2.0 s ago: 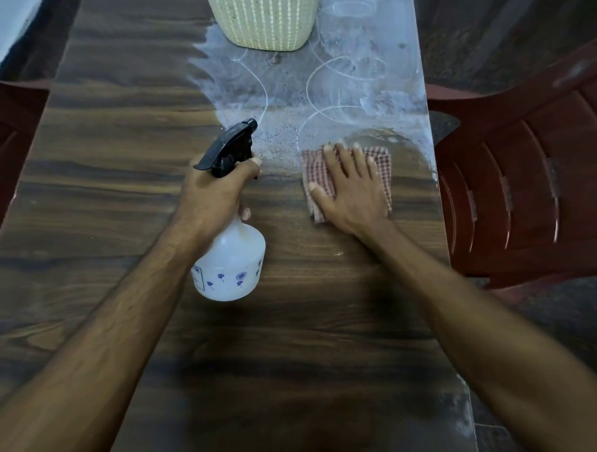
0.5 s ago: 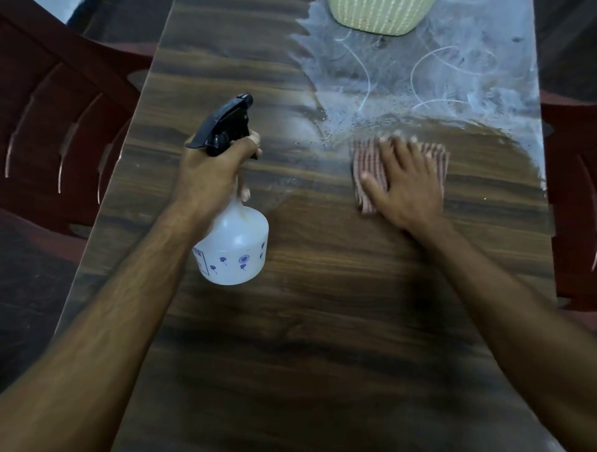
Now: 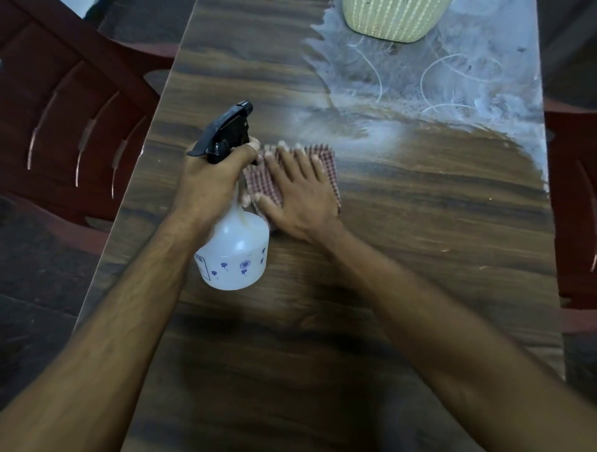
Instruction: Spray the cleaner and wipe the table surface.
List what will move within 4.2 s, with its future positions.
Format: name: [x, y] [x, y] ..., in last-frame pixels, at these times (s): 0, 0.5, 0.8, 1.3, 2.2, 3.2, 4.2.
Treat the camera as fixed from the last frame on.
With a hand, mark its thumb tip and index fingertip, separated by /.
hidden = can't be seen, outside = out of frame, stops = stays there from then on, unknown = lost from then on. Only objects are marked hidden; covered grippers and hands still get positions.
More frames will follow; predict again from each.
white spray bottle with black trigger: [234, 233] [250, 285] [321, 322] [506, 368] [534, 402] outside outside
red checkered cloth: [293, 182] [366, 208] [400, 229] [475, 262] [495, 252] outside outside
left hand: [254, 143]/[253, 145] [271, 189]/[274, 188] [342, 221]/[337, 218] [517, 256]/[503, 253] [548, 278]/[539, 271] outside outside
right hand: [259, 193]/[273, 154] [346, 214]/[351, 179] [379, 237]/[381, 199] [457, 274]/[453, 232] [480, 254]/[471, 222] outside/[595, 188] outside

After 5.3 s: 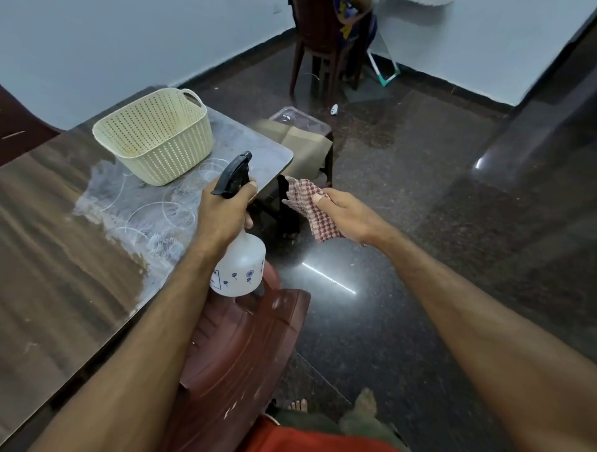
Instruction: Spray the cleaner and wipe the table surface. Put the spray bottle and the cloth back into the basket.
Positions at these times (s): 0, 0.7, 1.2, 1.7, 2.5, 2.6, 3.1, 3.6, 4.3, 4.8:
white spray bottle with black trigger: [240, 252] [268, 224] [225, 186] [150, 132] [142, 137] [146, 143] [144, 149] [144, 149] [119, 176] [22, 246]
red checkered cloth: [312, 209] [311, 156] [262, 136] [189, 86] [164, 141] [173, 146] [176, 134] [179, 127] [141, 143] [40, 203]
cream plastic basket: [154, 135] [154, 135] [154, 135] [154, 135] [154, 135] [154, 135] [154, 135] [157, 131] [119, 150] [9, 217]
left hand: [254, 181]/[254, 183] [252, 160]/[243, 165] [199, 136]/[200, 135] [109, 70]/[107, 84] [124, 109]/[117, 117] [128, 115]/[120, 125] [138, 153]/[109, 132] [101, 148]/[96, 147] [88, 188]/[82, 184] outside
right hand: [314, 194]/[307, 204] [310, 145]/[306, 158] [258, 127]/[259, 138] [184, 75]/[184, 89] [161, 136]/[166, 140] [169, 145]/[173, 149] [166, 127]/[159, 128] [182, 97]/[179, 91] [133, 106]/[127, 108] [9, 159]/[4, 164]

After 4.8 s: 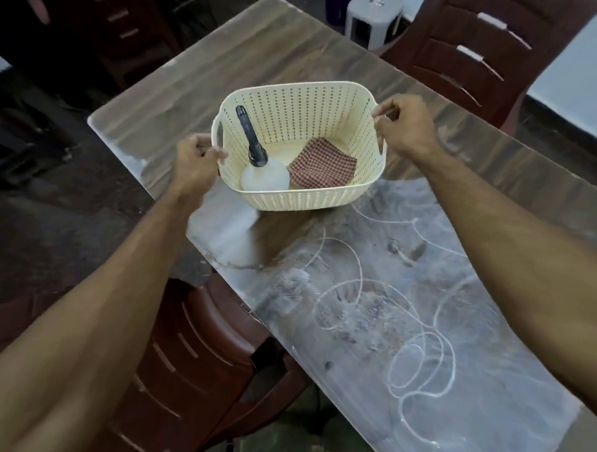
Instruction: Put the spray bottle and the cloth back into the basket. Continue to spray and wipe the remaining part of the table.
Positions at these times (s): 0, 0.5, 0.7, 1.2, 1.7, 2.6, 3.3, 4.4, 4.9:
white spray bottle with black trigger: [262, 168] [243, 152] [243, 152] [247, 151] [247, 149] [273, 199] [358, 353] [318, 392] [288, 437]
red checkered cloth: [322, 165] [296, 148] [296, 148] [282, 152] [290, 152] [385, 108] [481, 211] [498, 236] [430, 226]
cream plastic basket: [299, 144] [274, 131] [275, 131] [279, 139] stops
left hand: [222, 152]/[220, 146] [204, 139]/[205, 131] [199, 137]/[197, 127] [245, 141]/[236, 138] [244, 138]/[235, 139] [265, 115]/[264, 124] [377, 285]/[379, 303] [338, 318]/[328, 317] [302, 359]/[296, 366]
right hand: [381, 117]/[374, 115] [342, 98]/[338, 98] [338, 98]/[338, 93] [291, 167]/[290, 149] [294, 151]/[291, 142] [392, 89]/[395, 100] [499, 196]/[486, 195] [512, 224]/[505, 223] [442, 213]/[440, 215]

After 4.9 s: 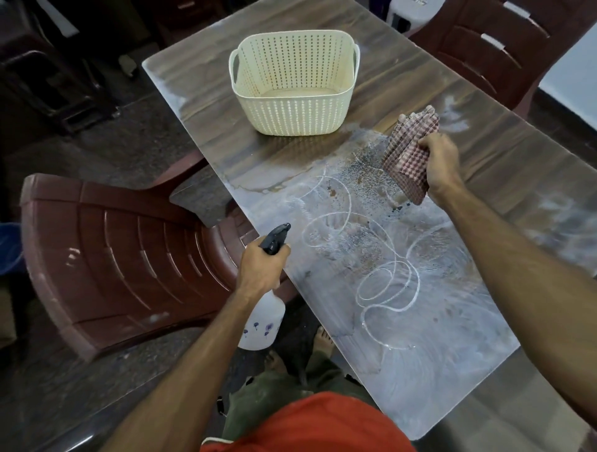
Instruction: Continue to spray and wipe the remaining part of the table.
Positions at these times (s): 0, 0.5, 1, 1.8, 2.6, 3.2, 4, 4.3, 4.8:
white spray bottle with black trigger: [264, 308] [239, 320] [243, 312] [233, 285] [223, 276] [243, 259] [286, 221] [300, 213] [319, 201]
red checkered cloth: [409, 152] [380, 166] [347, 236] [298, 241] [276, 225] [322, 191] [375, 137] [374, 157] [374, 168]
left hand: [285, 247]/[280, 255] [254, 251]/[248, 263] [266, 243]/[259, 246] [245, 220]/[244, 222] [230, 215]/[230, 216] [252, 201]/[253, 202] [298, 167]/[297, 169] [314, 161]/[312, 163] [338, 150]/[337, 155]
right hand: [420, 142]/[418, 144] [391, 156]/[389, 156] [343, 229]/[351, 222] [285, 256]/[288, 230] [260, 239]/[254, 217] [303, 194]/[306, 173] [356, 134]/[364, 118] [357, 159]/[361, 140] [354, 174]/[357, 155]

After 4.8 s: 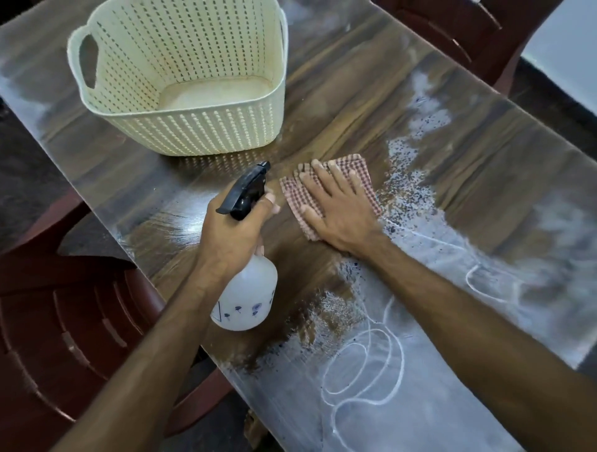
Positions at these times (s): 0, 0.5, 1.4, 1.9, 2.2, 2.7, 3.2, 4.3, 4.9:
white spray bottle with black trigger: [247, 280] [277, 268] [297, 232] [315, 166] [319, 160] [309, 214] [246, 279] [137, 368] [107, 418]
red checkered cloth: [330, 194] [371, 196] [435, 127] [431, 121] [423, 86] [429, 190] [385, 247] [249, 265] [242, 315]
left hand: [267, 194]/[268, 197] [303, 184]/[305, 188] [326, 156]/[328, 157] [350, 89]/[354, 92] [355, 80]/[356, 84] [342, 137]/[343, 138] [275, 183]/[280, 182] [137, 274]/[143, 274] [116, 308]/[119, 318]
right hand: [303, 206]/[306, 174] [343, 201]/[351, 171] [412, 123]/[428, 103] [409, 120]/[423, 96] [398, 86]/[413, 65] [404, 194]/[414, 166] [362, 258]/[369, 223] [223, 284]/[224, 243] [198, 346]/[207, 297]

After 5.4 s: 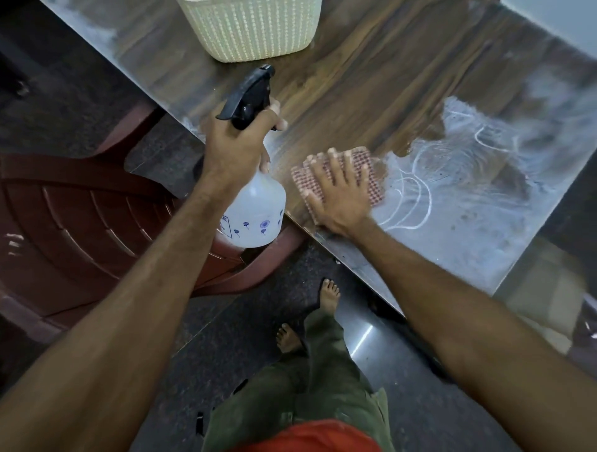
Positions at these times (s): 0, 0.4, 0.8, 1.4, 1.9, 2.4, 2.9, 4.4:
white spray bottle with black trigger: [254, 196] [265, 203] [296, 195] [344, 157] [374, 130] [395, 121] [418, 121] [445, 143]
red checkered cloth: [337, 182] [392, 188] [363, 205] [394, 183] [411, 151] [445, 113] [493, 118] [530, 164]
left hand: [276, 106]/[277, 110] [293, 114]/[299, 108] [327, 110]/[334, 103] [381, 83]/[381, 83] [410, 59]/[410, 62] [431, 53]/[433, 58] [459, 55]/[459, 58] [495, 80]/[491, 86]
right hand: [307, 189]/[317, 159] [367, 187]/[376, 162] [335, 218]/[339, 190] [369, 193]/[370, 169] [388, 157]/[393, 136] [421, 115]/[432, 92] [466, 113]/[483, 94] [504, 163]/[513, 142]

